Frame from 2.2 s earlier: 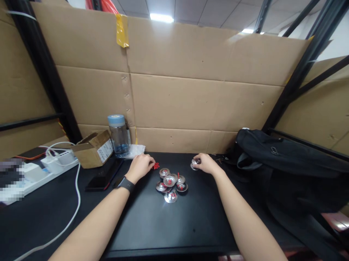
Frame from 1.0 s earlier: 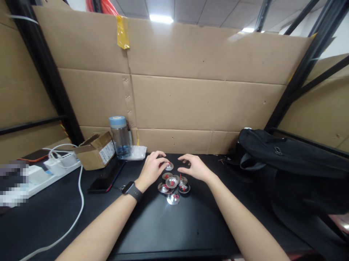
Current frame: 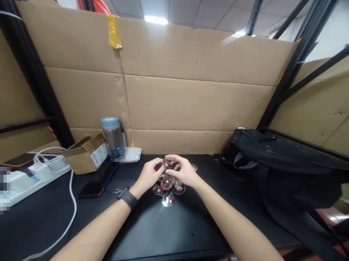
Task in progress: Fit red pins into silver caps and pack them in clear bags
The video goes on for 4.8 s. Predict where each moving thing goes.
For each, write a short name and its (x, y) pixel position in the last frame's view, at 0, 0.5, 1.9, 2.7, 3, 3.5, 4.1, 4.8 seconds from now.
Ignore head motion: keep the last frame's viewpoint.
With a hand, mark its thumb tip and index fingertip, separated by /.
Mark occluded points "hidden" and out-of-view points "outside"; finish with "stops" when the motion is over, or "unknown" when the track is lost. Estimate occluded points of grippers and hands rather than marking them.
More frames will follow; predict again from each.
silver cap: (167, 163) (184, 160) (194, 167) hidden hidden hidden hidden hidden
silver cap: (162, 178) (162, 178) (165, 163) (192, 166) (192, 166) hidden hidden hidden
silver cap: (167, 183) (167, 183) (167, 183) (167, 183) (167, 183) (166, 173) (168, 166) (192, 167)
left hand: (166, 166)/(169, 164) (152, 164)/(151, 167) (164, 166)/(165, 166) (156, 170)/(156, 170) (169, 184)/(171, 183) (166, 173)/(166, 172) (164, 165)/(164, 165) (160, 172)/(162, 170)
right hand: (167, 173)/(166, 158) (184, 167)/(182, 160) (167, 176)/(165, 159) (192, 171)/(191, 164) (190, 170)/(189, 163) (172, 177)/(169, 164) (170, 174)/(167, 160) (192, 172)/(191, 165)

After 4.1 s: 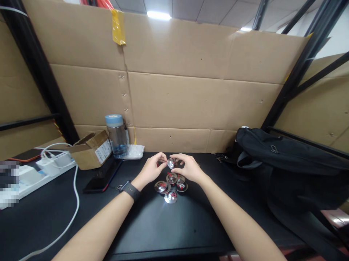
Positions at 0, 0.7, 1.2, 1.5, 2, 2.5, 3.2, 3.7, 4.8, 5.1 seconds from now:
silver cap: (171, 163) (194, 165) (195, 165) (195, 165) hidden hidden hidden hidden hidden hidden
silver cap: (171, 178) (171, 178) (169, 173) (171, 172) (171, 158) (173, 159) (193, 164) (194, 165) hidden hidden
silver cap: hidden hidden (172, 179) (172, 179) (172, 179) (172, 179) (172, 179) (172, 179) (187, 158) (194, 164)
left hand: (166, 163)/(166, 162) (162, 169)/(164, 168) (169, 170)/(171, 171) (171, 168)/(172, 166) (167, 161)/(169, 159) (164, 164)/(166, 165) (164, 169)/(167, 170) (173, 179)/(172, 182) (154, 160)/(155, 163) (154, 164)/(154, 166)
right hand: (172, 171)/(170, 157) (194, 170)/(193, 163) (177, 171)/(176, 163) (170, 178)/(169, 170) (172, 166)/(173, 157) (173, 165)/(174, 157) (195, 168)/(195, 163) (194, 169)/(196, 165) (185, 165)/(186, 160) (194, 168)/(194, 162)

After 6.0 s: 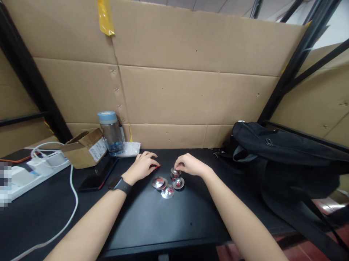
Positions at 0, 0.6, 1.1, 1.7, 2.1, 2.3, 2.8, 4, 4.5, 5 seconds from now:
silver cap: (176, 172) (167, 161) (183, 154) (191, 159) (192, 159) (193, 159) (194, 159) hidden hidden hidden
silver cap: (158, 182) (158, 182) (158, 182) (158, 182) (159, 181) (162, 174) (166, 157) (191, 159) stops
silver cap: hidden (175, 176) (175, 176) (175, 176) (175, 176) (175, 176) (175, 176) (175, 176) (175, 176) (168, 163)
red pin: (174, 167) (171, 161) (154, 157) hidden hidden hidden hidden hidden hidden hidden
red pin: hidden hidden (175, 176) (175, 176) (175, 176) (175, 176) (175, 176) (175, 176) (175, 176) (171, 167)
left hand: (155, 167)/(160, 167) (167, 164)/(166, 168) (152, 158)/(152, 160) (157, 168)/(159, 167) (162, 182)/(163, 182) (166, 172)/(166, 173) (163, 159)/(164, 159) (153, 165)/(149, 168) (160, 167)/(160, 169) (162, 162)/(165, 164)
right hand: (179, 168)/(176, 171) (168, 167)/(166, 159) (181, 162)/(180, 154) (190, 165)/(189, 159) (186, 162)/(184, 156) (172, 173)/(169, 161) (167, 165)/(168, 152) (192, 165)/(190, 159) (182, 175)/(178, 167) (173, 162)/(170, 163)

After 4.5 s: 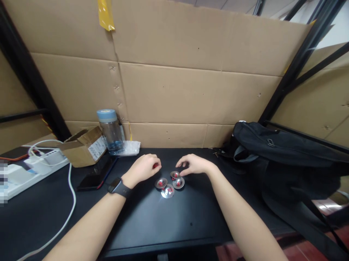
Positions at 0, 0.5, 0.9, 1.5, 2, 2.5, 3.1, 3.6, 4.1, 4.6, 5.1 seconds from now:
silver cap: (175, 175) (168, 163) (168, 160) (175, 153) (192, 158) (191, 159) (193, 159) (193, 159) (193, 159) hidden hidden
silver cap: (161, 183) (161, 183) (161, 183) (161, 183) (161, 183) (162, 183) (162, 173) (165, 157) (173, 155) (191, 156) (192, 159)
red pin: (175, 175) (171, 166) (171, 163) (162, 157) (157, 165) hidden hidden hidden hidden hidden hidden
red pin: (160, 184) (160, 184) (160, 184) (160, 184) (160, 184) (162, 181) (163, 177) (162, 166) (161, 155) (157, 165) hidden
left hand: (160, 166)/(160, 168) (161, 161)/(165, 163) (167, 161)/(168, 162) (158, 157)/(159, 159) (152, 163)/(149, 167) (160, 184)/(162, 185) (160, 172)/(162, 175) (164, 157)/(166, 156) (158, 155)/(161, 154) (154, 164)/(156, 166) (176, 179)/(180, 182)
right hand: (182, 174)/(178, 166) (173, 161)/(170, 162) (170, 157)/(168, 157) (174, 160)/(173, 151) (192, 163)/(189, 157) (191, 164)/(189, 159) (189, 160)/(187, 156) (164, 165)/(165, 152) (172, 162)/(169, 151) (192, 162)/(189, 155) (193, 164)/(190, 159)

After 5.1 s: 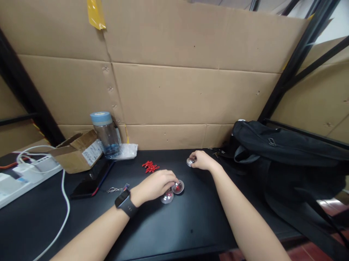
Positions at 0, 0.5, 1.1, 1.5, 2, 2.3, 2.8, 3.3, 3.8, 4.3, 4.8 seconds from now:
silver cap: (178, 186) (177, 186) (163, 162) (182, 154) (191, 160) stops
silver cap: (167, 196) (167, 196) (167, 196) (167, 196) (167, 196) (167, 196) (166, 172) (165, 171) (167, 163) stops
red pin: (178, 188) (173, 177) (168, 164) (160, 164) (158, 167) hidden hidden hidden hidden hidden hidden
red pin: (170, 196) (170, 196) (170, 196) (170, 196) (170, 196) (169, 196) (169, 183) (169, 173) (170, 163) stops
left hand: (175, 183)/(180, 186) (178, 185)/(174, 187) (163, 162)/(163, 167) (158, 161)/(156, 165) (158, 165)/(155, 168) (168, 196)/(171, 191) (167, 171)/(168, 171) (165, 167)/(167, 165) (167, 164)/(168, 163) (167, 164)/(166, 163) (167, 166)/(167, 168)
right hand: (193, 166)/(190, 161) (186, 160)/(182, 154) (163, 173)/(162, 160) (181, 161)/(181, 153) (189, 166)/(190, 159) (190, 167)/(189, 159) (167, 184)/(166, 172) (164, 182)/(163, 169) (165, 174)/(164, 160) stops

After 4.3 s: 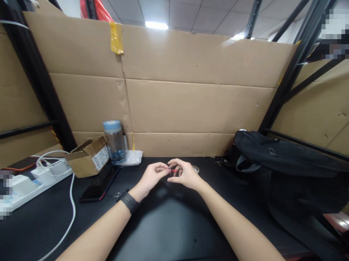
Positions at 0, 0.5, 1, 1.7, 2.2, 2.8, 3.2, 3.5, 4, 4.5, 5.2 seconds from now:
silver cap: (170, 171) (171, 170) (190, 164) (193, 167) (193, 168) (193, 168) (193, 169) (193, 169) (193, 169) (173, 168) (172, 170)
red pin: (174, 171) (173, 170) (157, 168) hidden hidden hidden hidden hidden hidden hidden hidden
red pin: hidden hidden hidden hidden hidden hidden hidden (165, 176) (168, 171) (170, 170) hidden
left hand: (171, 171)/(170, 170) (171, 173)/(171, 175) (156, 167)/(156, 170) (161, 178)/(161, 167) (162, 177)/(164, 170) (162, 177)/(164, 170) (162, 175)/(162, 173) (164, 175)/(164, 176) (168, 172)/(168, 173) (170, 169)/(171, 170) (167, 171)/(170, 172)
right hand: (168, 182)/(168, 166) (169, 182)/(169, 166) (189, 170)/(191, 162) (188, 173)/(187, 163) (183, 169)/(182, 163) (185, 168)/(183, 162) (194, 173)/(190, 163) (195, 173)/(191, 168) (195, 173)/(193, 166) (173, 175)/(173, 164) (171, 178)/(172, 166)

